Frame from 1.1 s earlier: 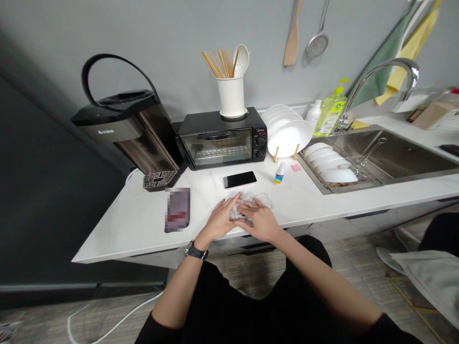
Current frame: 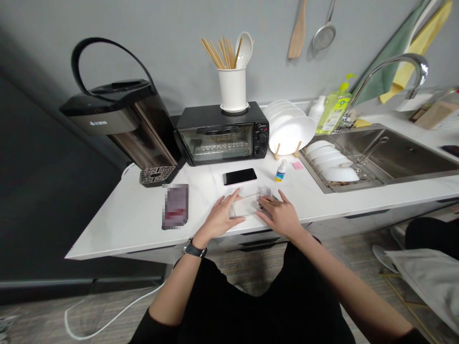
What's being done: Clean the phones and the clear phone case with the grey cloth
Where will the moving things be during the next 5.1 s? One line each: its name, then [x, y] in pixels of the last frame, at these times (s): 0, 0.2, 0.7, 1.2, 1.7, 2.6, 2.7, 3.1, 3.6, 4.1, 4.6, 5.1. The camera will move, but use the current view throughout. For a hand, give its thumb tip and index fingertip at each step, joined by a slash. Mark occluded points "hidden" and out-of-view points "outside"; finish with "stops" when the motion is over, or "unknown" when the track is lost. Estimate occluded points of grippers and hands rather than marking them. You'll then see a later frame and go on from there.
grey cloth: [265, 199] [237, 205] [252, 202] [264, 199] [269, 202] [238, 201] [239, 204] [259, 197] [267, 202] [258, 203] [240, 208] [241, 205]
right hand: [257, 212]/[254, 202] [230, 225]/[231, 213] [242, 217]/[243, 204] [259, 210]/[256, 202] [262, 213]/[258, 207] [228, 223]/[233, 206] [227, 228]/[230, 210] [246, 215]/[248, 203] [262, 213]/[259, 206] [254, 221]/[249, 211] [235, 233]/[233, 215] [232, 229]/[235, 208]

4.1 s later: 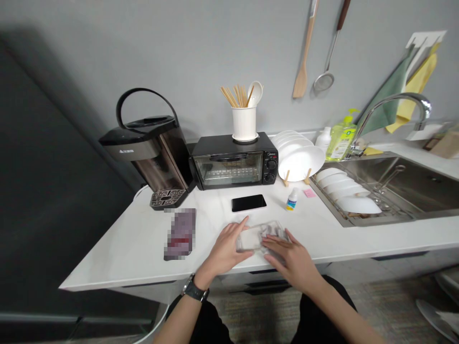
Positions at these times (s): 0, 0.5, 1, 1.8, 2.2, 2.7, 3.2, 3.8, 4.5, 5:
grey cloth: [270, 234] [251, 239] [251, 235] [259, 241] [257, 234] [277, 232] [278, 234] [274, 238] [280, 233] [264, 245]
right hand: [266, 256]/[260, 243] [244, 271]/[242, 247] [241, 265]/[244, 238] [250, 266]/[247, 249] [245, 256]/[248, 237] [266, 246]/[265, 233] [270, 249]/[266, 241] [267, 252]/[263, 242] [271, 249]/[267, 238] [257, 263]/[253, 248]

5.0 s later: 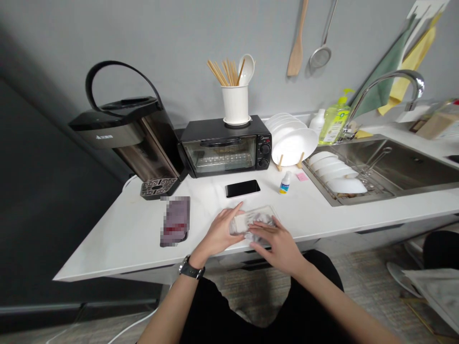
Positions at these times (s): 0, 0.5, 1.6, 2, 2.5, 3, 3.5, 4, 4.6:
grey cloth: [257, 227] [245, 221] [244, 221] [271, 217] [260, 224] [244, 227] [255, 217] [273, 215] [269, 218]
right hand: [251, 244]/[247, 230] [238, 235]/[235, 223] [244, 232]/[238, 223] [269, 228]/[263, 222] [256, 238]/[250, 231] [238, 242]/[234, 232] [242, 236]/[244, 221] [264, 227]/[262, 218] [263, 228]/[260, 221]

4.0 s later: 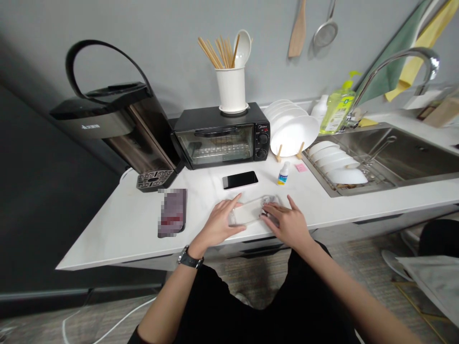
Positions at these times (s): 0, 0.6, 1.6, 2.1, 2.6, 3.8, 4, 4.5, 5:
grey cloth: [270, 206] [266, 209] [241, 217] [254, 210] [266, 206] [269, 204] [242, 212] [266, 205] [267, 209]
right hand: [260, 218]/[259, 210] [260, 219]/[257, 212] [229, 235]/[230, 222] [238, 225]/[242, 210] [254, 219]/[254, 207] [258, 217]/[256, 211] [234, 228]/[236, 216] [253, 219]/[253, 208] [262, 222]/[257, 217]

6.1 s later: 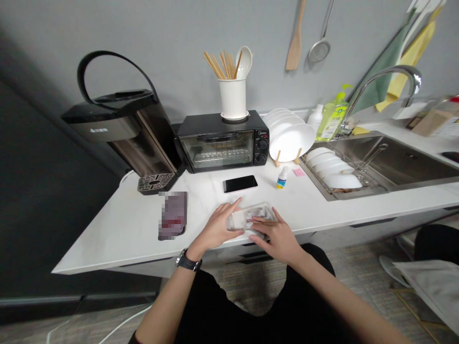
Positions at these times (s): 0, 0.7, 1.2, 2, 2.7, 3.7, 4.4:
grey cloth: [257, 218] [271, 211] [263, 210] [268, 214] [253, 216] [266, 213] [272, 213]
right hand: [250, 237]/[247, 230] [261, 226]/[258, 216] [254, 225]/[251, 216] [261, 237]/[255, 224] [253, 246]/[245, 229] [260, 232]/[254, 218] [262, 227]/[257, 214]

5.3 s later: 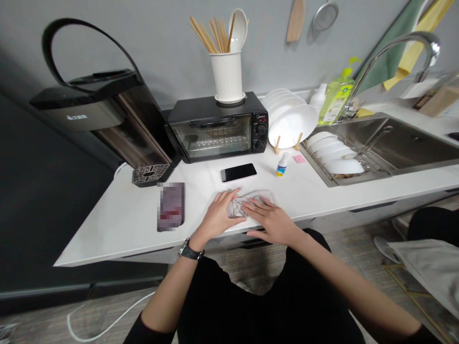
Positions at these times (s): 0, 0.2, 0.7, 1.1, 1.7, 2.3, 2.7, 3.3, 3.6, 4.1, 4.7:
grey cloth: [247, 204] [240, 206] [252, 207] [272, 202] [245, 202] [240, 201] [252, 202] [244, 203] [239, 201] [252, 192] [256, 194]
left hand: [246, 219]/[242, 189] [244, 218]/[242, 190] [246, 219]/[242, 189] [244, 219]/[241, 189] [244, 218]/[240, 189] [243, 217]/[240, 189] [231, 205]/[225, 183] [229, 203]/[227, 184] [234, 205]/[231, 188] [236, 202]/[235, 196] [236, 210]/[240, 214]
right hand: [247, 234]/[240, 207] [235, 234]/[231, 209] [251, 232]/[244, 217] [266, 219]/[260, 207] [242, 223]/[235, 208] [236, 233]/[230, 215] [287, 189]/[284, 189] [252, 200]/[249, 196] [242, 201]/[239, 196] [261, 188]/[255, 186] [247, 206]/[239, 192]

